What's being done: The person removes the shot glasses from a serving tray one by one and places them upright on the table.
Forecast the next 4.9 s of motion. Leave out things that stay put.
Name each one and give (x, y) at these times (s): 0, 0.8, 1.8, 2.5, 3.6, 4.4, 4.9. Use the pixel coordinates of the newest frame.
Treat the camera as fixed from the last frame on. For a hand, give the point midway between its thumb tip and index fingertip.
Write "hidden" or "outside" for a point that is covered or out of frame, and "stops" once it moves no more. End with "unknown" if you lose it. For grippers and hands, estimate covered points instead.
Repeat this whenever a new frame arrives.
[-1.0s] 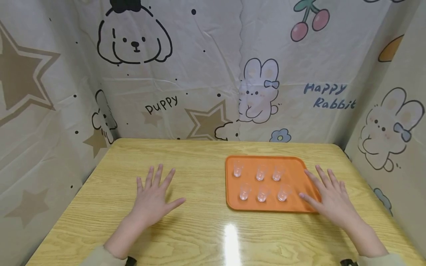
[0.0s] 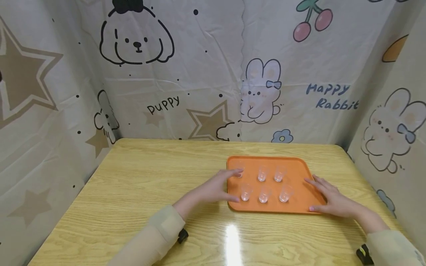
clear shot glass: (246, 194) (245, 195) (229, 179) (207, 160) (203, 159) stops
left hand: (241, 183) (247, 190) (230, 174) (209, 155) (205, 150) (224, 157) (236, 162)

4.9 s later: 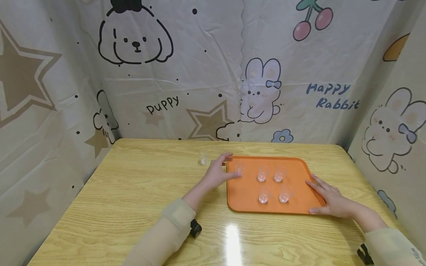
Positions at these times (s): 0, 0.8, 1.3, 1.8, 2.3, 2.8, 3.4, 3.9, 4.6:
clear shot glass: (238, 171) (238, 171) (235, 168) (220, 159) (195, 151) (187, 157) stops
left hand: (235, 163) (238, 166) (235, 163) (221, 155) (196, 146) (187, 149) (188, 152) (186, 147) (208, 151)

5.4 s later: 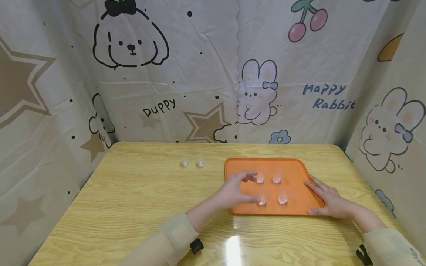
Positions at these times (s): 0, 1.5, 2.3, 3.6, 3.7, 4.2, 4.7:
clear shot glass: (262, 198) (259, 195) (217, 160) (167, 161) (167, 161) (169, 161) hidden
left hand: (257, 184) (261, 191) (218, 156) (168, 154) stops

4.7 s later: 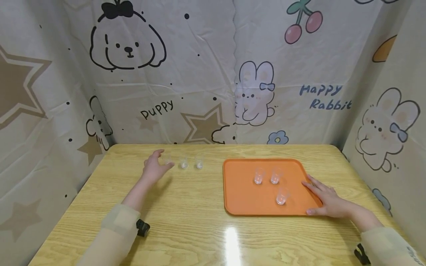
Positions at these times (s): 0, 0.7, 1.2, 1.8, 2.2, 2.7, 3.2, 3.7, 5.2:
clear shot glass: (282, 197) (282, 197) (282, 197) (282, 197) (282, 197) (280, 197) (277, 198) (266, 181) (199, 179)
left hand: (170, 155) (193, 155) (231, 165) (266, 181) (278, 188) (281, 193) (278, 193) (267, 178) (202, 175)

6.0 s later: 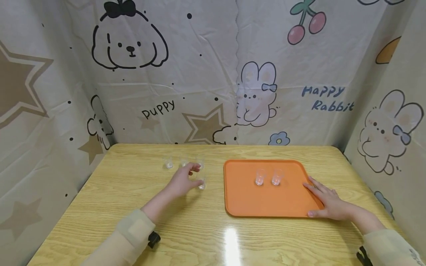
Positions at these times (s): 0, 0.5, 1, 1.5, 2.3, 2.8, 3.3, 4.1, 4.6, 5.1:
clear shot glass: (260, 178) (260, 178) (260, 178) (260, 178) (259, 178) (259, 181) (253, 177) (219, 157) (189, 163) (182, 177)
left hand: (202, 172) (215, 161) (238, 155) (255, 161) (262, 173) (262, 175) (256, 170) (221, 151) (192, 158) (185, 171)

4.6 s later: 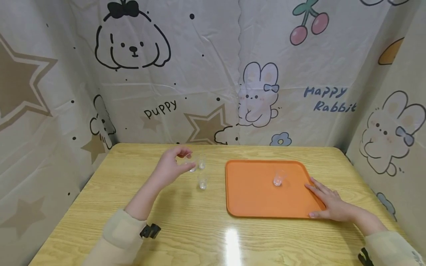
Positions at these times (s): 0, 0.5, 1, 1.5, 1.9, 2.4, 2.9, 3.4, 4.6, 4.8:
clear shot glass: (191, 163) (184, 177) (183, 180) stops
clear shot glass: (278, 179) (278, 179) (278, 179) (278, 179) (278, 179) (278, 179) (278, 179) (278, 179) (273, 175) (270, 170)
left hand: (194, 158) (187, 171) (186, 175) (188, 169) (194, 163) (219, 157) (250, 155) (272, 166) (274, 170) (271, 166)

